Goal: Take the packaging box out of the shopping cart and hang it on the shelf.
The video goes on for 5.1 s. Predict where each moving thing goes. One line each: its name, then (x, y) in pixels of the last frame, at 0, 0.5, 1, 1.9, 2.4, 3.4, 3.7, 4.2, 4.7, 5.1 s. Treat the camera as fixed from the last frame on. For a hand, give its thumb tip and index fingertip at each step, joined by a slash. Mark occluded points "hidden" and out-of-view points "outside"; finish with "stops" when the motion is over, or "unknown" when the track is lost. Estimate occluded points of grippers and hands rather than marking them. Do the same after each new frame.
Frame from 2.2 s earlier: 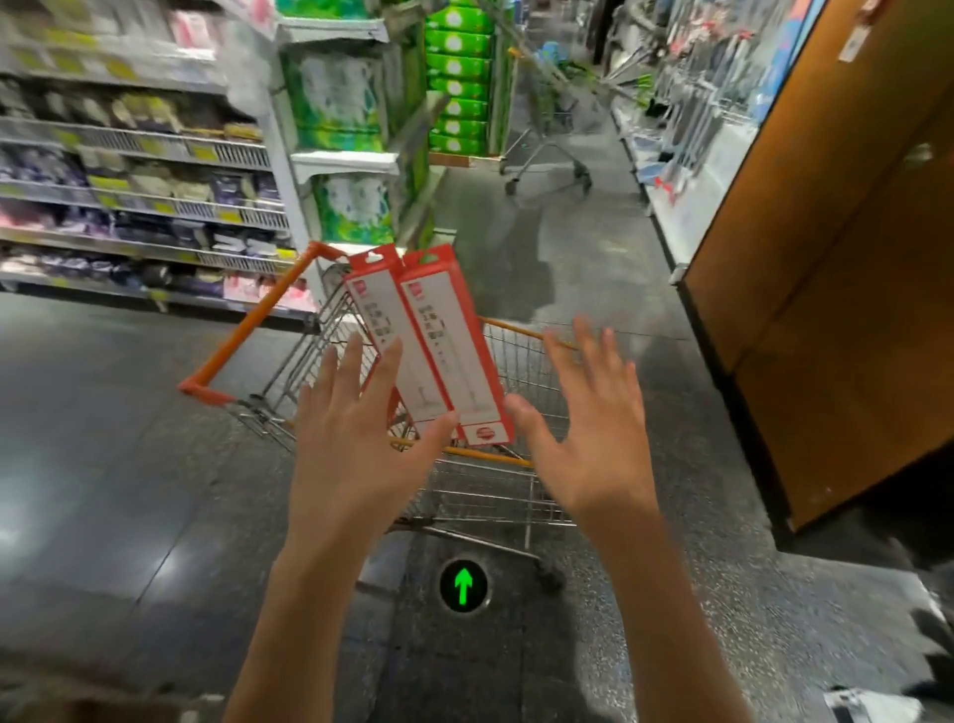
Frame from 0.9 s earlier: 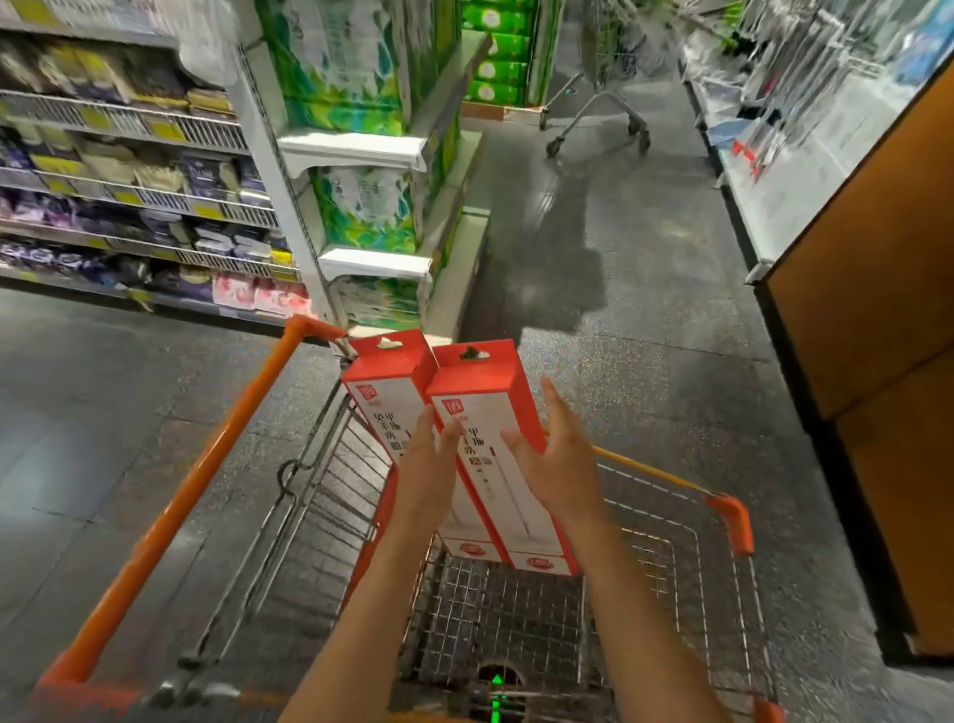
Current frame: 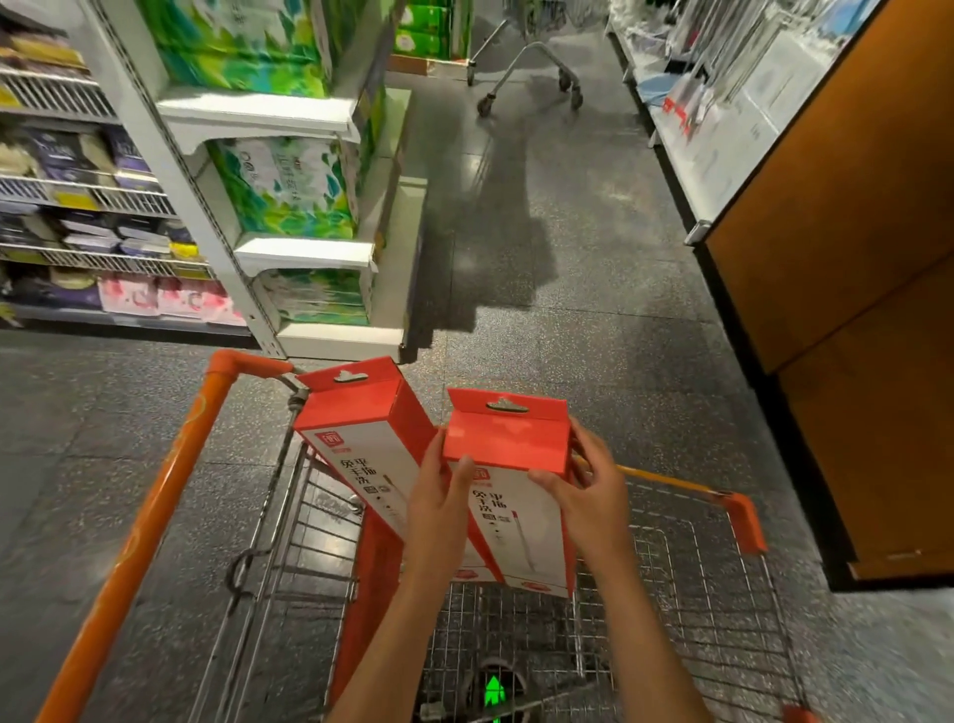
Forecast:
red and white mop packaging box: (514, 496) (595, 505) (937, 645) hidden hidden hidden hidden hidden hidden hidden
left hand: (471, 456)/(448, 425) (591, 451)/(568, 393) outside unknown
right hand: (517, 470)/(562, 414) (716, 490)/(772, 425) unknown

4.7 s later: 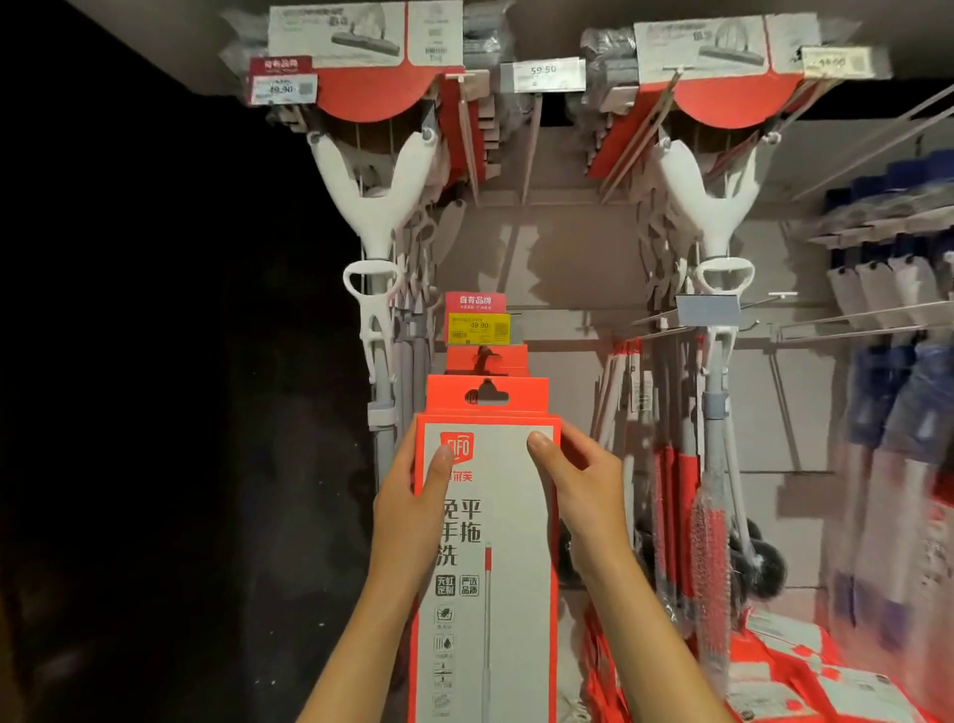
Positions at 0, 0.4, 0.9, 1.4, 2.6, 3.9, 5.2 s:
red and white mop packaging box: (486, 561) (467, 529) (474, 499) (478, 490) (475, 524) outside outside
left hand: (449, 446)/(438, 420) (446, 417)/(437, 395) (449, 389)/(445, 373) (457, 382)/(451, 370) (455, 431)/(458, 415) unknown
right hand: (530, 436)/(524, 415) (516, 410)/(511, 395) (518, 380)/(515, 369) (516, 375)/(513, 368) (520, 429)/(523, 405) unknown

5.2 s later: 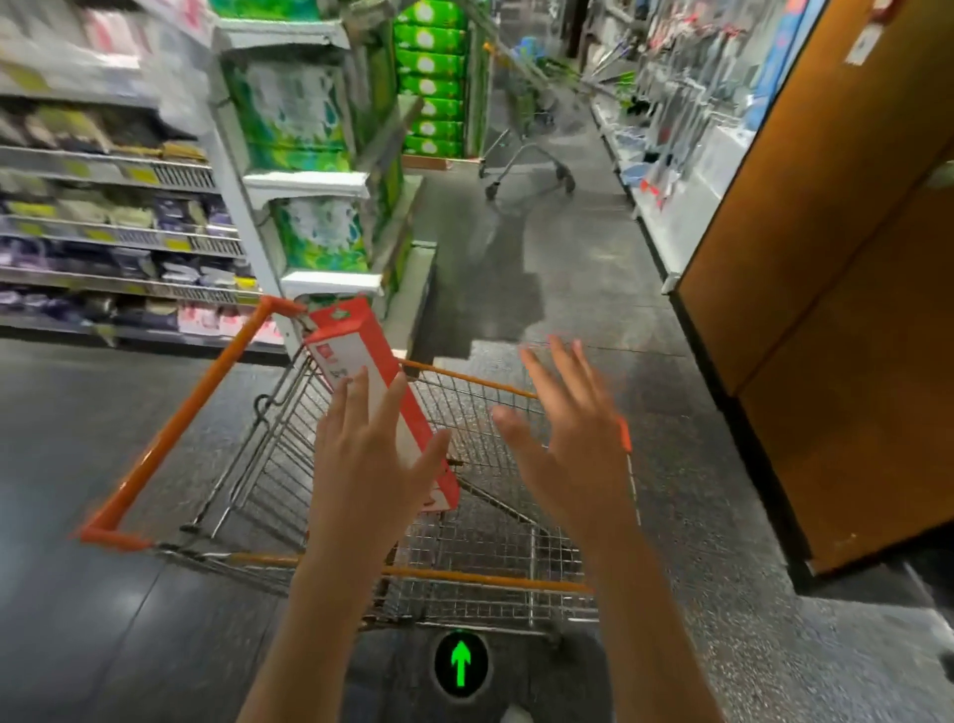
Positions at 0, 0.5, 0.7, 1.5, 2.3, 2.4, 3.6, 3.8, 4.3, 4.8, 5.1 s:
red and white mop packaging box: (379, 397) (379, 397) (379, 397) (371, 391) (420, 369) (432, 362) outside hidden hidden hidden hidden
left hand: (450, 429)/(400, 371) (362, 369)/(333, 348) (330, 346)/(308, 337) (321, 317)/(317, 323) (379, 308)/(389, 305) (389, 296)/(402, 296) unknown
right hand: (499, 401)/(520, 343) (403, 354)/(420, 309) (369, 341)/(390, 304) (348, 336)/(365, 311) (408, 297)/(442, 271) (421, 287)/(456, 260) unknown

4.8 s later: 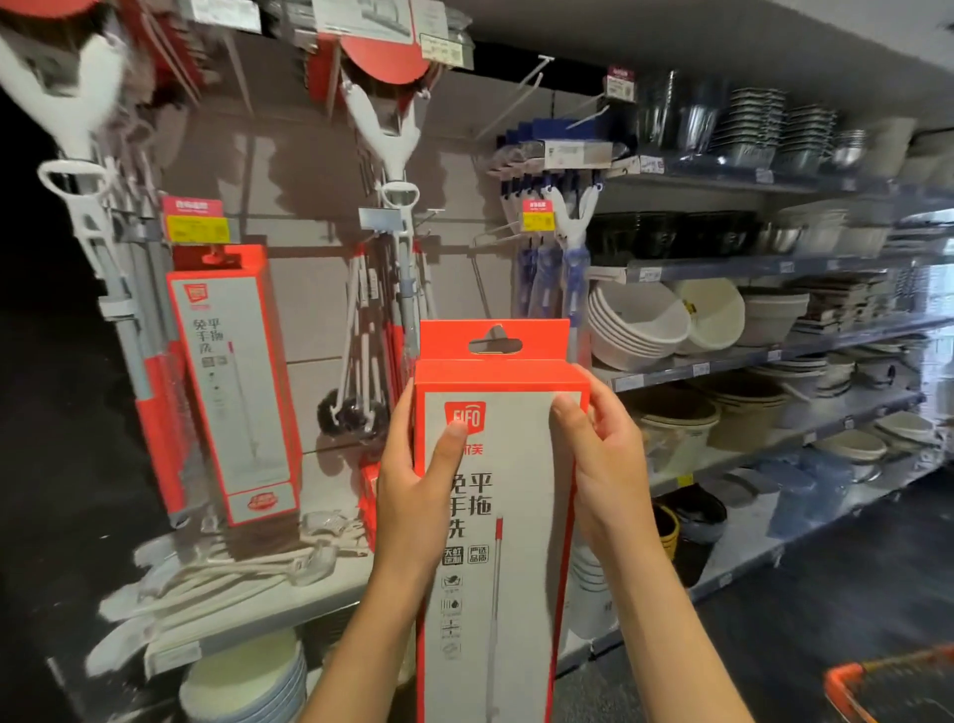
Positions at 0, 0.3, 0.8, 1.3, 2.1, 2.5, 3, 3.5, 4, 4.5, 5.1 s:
red and white mop packaging box: (495, 537) (540, 469) (575, 389) (553, 342) (539, 314) (538, 303) (533, 298) (527, 305) (514, 312) (511, 319) (513, 327)
left hand: (460, 420)/(428, 380) (520, 367)/(493, 343) (572, 310)/(536, 292) (548, 277)/(522, 266) (538, 261)/(516, 252) (538, 256)/(515, 246) (534, 248)/(513, 239) (524, 259)/(504, 252) (504, 259)/(492, 253) (501, 265)/(489, 257) (498, 277)/(493, 268)
right hand: (554, 396)/(560, 367) (583, 358)/(583, 336) (606, 306)/(598, 291) (575, 277)/(570, 266) (556, 261)/(552, 252) (553, 255)/(550, 245) (550, 249)/(547, 240) (542, 258)/(540, 249) (524, 260)/(525, 248) (523, 258)/(518, 253) (527, 283)/(527, 271)

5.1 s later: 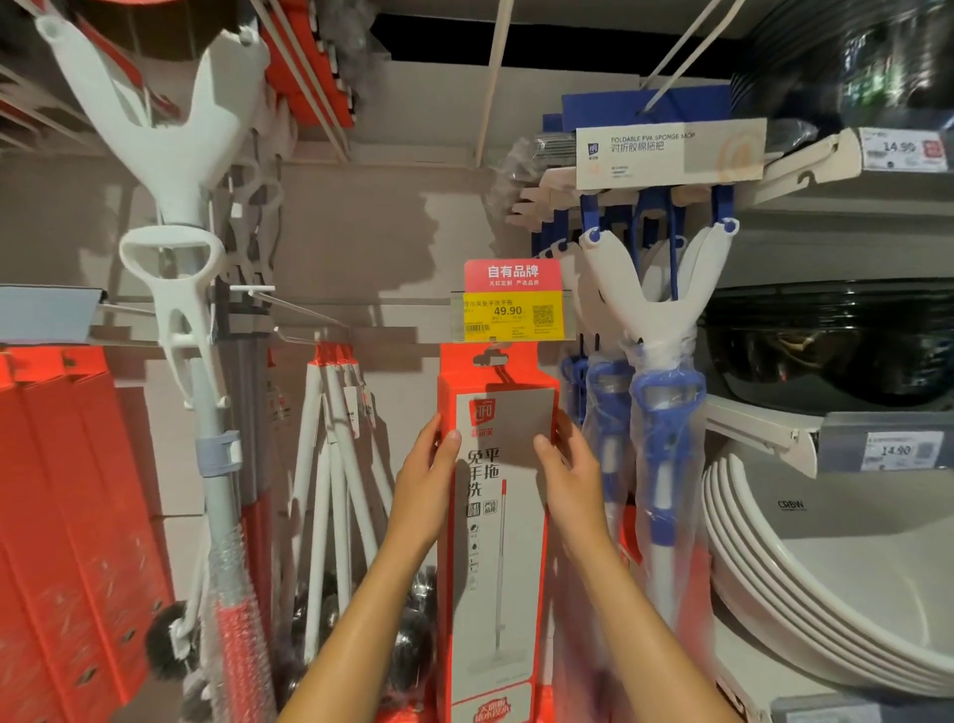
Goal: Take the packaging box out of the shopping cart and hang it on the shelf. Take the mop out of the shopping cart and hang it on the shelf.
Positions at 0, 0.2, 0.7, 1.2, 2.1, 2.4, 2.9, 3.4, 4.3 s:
red and white mop packaging box: (496, 540) (489, 541) (481, 519) (481, 519) hidden hidden hidden hidden hidden
left hand: (454, 429)/(453, 404) (447, 454)/(447, 429) (331, 704)/(293, 586) outside unknown
right hand: (536, 441)/(541, 411) (527, 469)/(541, 428) (378, 677)/(422, 568) outside unknown

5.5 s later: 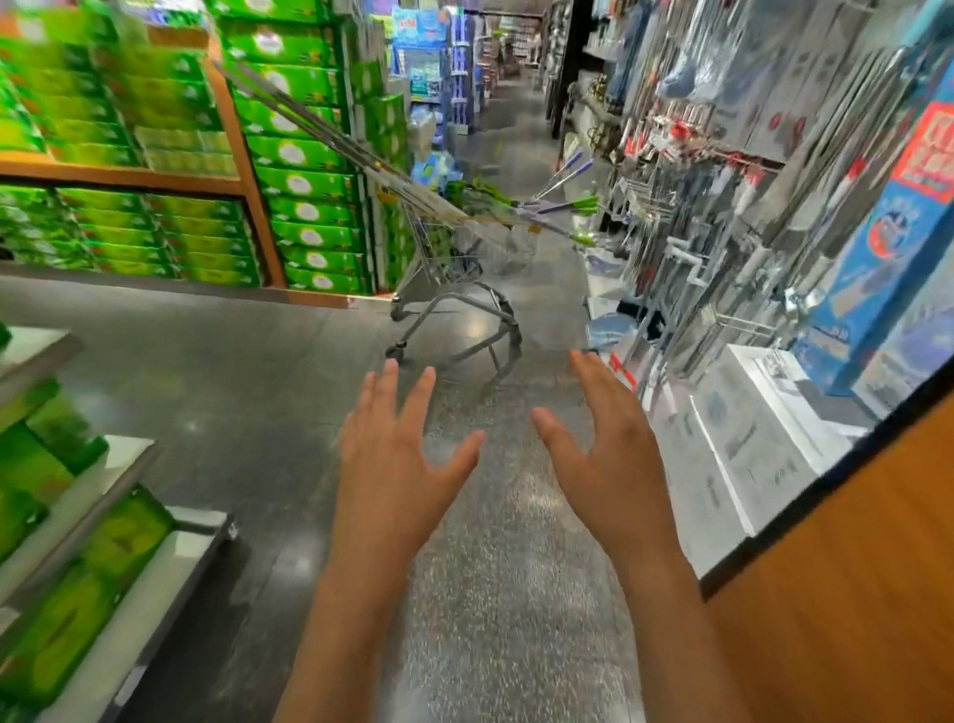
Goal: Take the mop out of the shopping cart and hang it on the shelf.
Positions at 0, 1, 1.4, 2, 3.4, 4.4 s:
purple and green sponge mop with blue label: (496, 203) (496, 203) (496, 203) (496, 203) (476, 204) (478, 189)
left hand: (479, 432)/(425, 358) (502, 183)/(479, 165) (490, 145)/(472, 133) (498, 142)/(484, 133) (472, 175)/(472, 187) (477, 162)/(469, 166)
right hand: (533, 410)/(571, 342) (519, 174)/(529, 158) (505, 131)/(516, 123) (508, 135)/(516, 127) (481, 180)/(480, 189) (485, 161)/(492, 167)

